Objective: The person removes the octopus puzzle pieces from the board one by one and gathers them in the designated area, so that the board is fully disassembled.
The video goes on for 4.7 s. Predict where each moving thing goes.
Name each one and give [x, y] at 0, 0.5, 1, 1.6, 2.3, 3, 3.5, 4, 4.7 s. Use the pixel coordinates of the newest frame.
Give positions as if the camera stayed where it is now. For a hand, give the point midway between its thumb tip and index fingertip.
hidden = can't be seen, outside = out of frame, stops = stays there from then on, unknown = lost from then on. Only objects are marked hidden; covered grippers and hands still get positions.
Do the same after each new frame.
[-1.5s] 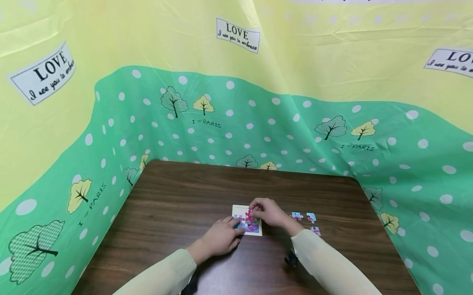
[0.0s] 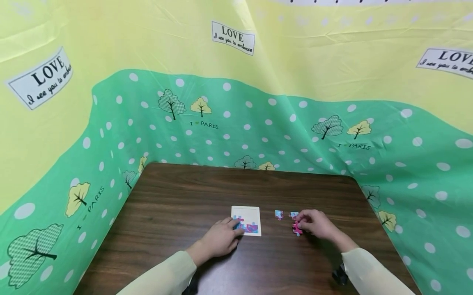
right hand: [305, 225] [308, 226] [306, 227] [306, 226] [294, 219] [255, 216] [247, 220] stops

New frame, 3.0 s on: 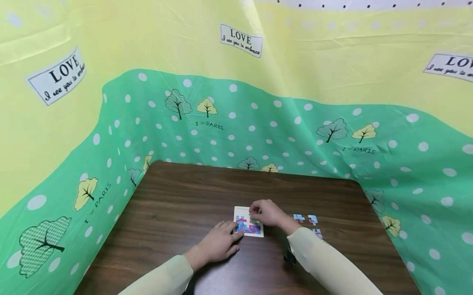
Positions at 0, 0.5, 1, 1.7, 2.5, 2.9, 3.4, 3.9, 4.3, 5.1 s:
blue and magenta edge puzzle piece: [241, 220] [240, 219] [240, 219] [240, 219] [242, 217] [253, 215] [269, 216] [281, 225] [283, 230] [284, 230]
right hand: [258, 217] [249, 220] [249, 222] [251, 222] [252, 216] [262, 214] [280, 216] [291, 224] [293, 228] [293, 230]

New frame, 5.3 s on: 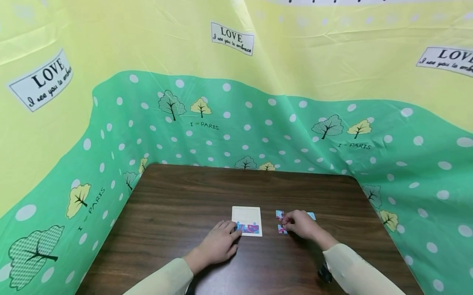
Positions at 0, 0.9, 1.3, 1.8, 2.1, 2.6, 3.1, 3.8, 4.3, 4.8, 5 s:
purple and blue corner puzzle piece: [254, 229] [254, 229] [255, 229] [254, 229] [254, 228] [255, 228] [256, 229] [283, 230] [306, 239] [317, 247] [318, 247]
right hand: [292, 228] [266, 226] [260, 227] [261, 229] [261, 230] [262, 229] [264, 225] [292, 226] [314, 236] [325, 245] [327, 245]

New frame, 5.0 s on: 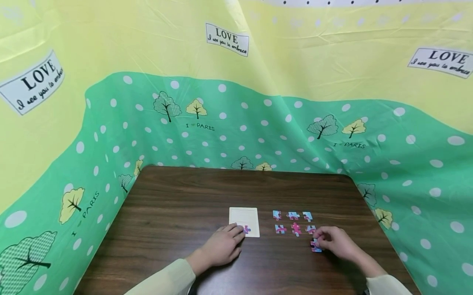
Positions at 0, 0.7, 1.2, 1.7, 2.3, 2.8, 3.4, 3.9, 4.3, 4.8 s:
right hand: [324, 244] [324, 244] [323, 244] [313, 232] [280, 223] [260, 223] [252, 230] stops

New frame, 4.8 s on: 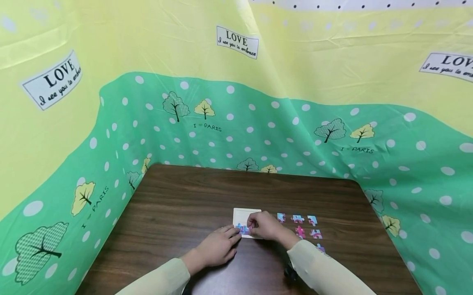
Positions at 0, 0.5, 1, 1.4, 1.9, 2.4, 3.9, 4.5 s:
purple edge puzzle piece: [248, 230] [251, 228] [267, 229] [281, 230] [296, 238] [301, 246] [303, 250] [304, 249]
right hand: [256, 231] [262, 228] [276, 227] [290, 228] [305, 237] [311, 245] [312, 248] [288, 230]

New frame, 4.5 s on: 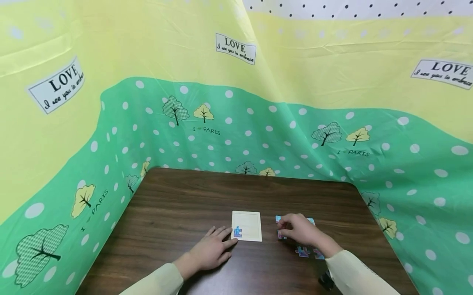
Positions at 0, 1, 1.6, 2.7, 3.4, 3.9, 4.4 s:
blue corner puzzle piece: [237, 232] [237, 232] [237, 232] [238, 232] [249, 234] [268, 236] [280, 243]
right hand: [286, 233] [245, 231] [245, 233] [246, 230] [255, 230] [275, 233] [287, 240]

